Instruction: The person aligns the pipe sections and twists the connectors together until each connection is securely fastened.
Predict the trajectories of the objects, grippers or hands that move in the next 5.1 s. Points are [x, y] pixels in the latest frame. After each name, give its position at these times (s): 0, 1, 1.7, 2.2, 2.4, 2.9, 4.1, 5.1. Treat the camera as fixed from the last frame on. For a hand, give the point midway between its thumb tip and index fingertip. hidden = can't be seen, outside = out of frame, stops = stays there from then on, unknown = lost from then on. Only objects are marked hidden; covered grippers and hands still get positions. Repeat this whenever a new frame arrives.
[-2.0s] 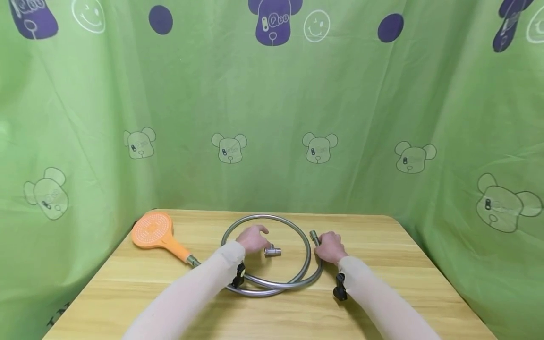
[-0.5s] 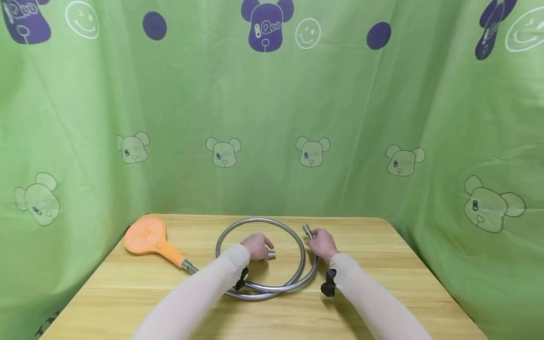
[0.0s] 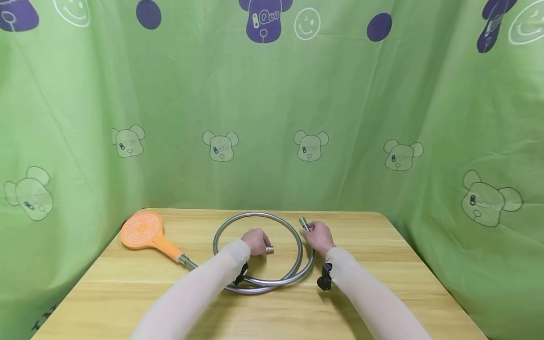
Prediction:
small chrome valve connector: [268, 249] [268, 247] [268, 239] [264, 233] [263, 232] [264, 229] [260, 226] [257, 228]
left hand: [281, 251] [281, 248] [282, 240] [279, 234] [277, 231] [278, 229] [276, 225] [271, 227]
right hand: [317, 229] [316, 232] [314, 230] [309, 226] [307, 226] [303, 227] [290, 229] [285, 232]

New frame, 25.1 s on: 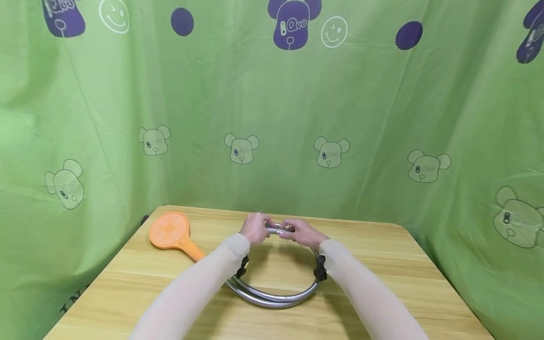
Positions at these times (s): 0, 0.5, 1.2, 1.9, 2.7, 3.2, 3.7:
small chrome valve connector: [271, 230] [271, 230] [272, 230] [274, 220] [292, 218] [303, 221] [312, 228]
left hand: [285, 231] [285, 232] [286, 231] [292, 222] [288, 224] [288, 227] [287, 230]
right hand: [293, 233] [293, 234] [292, 233] [296, 229] [311, 228] [322, 232] [331, 239]

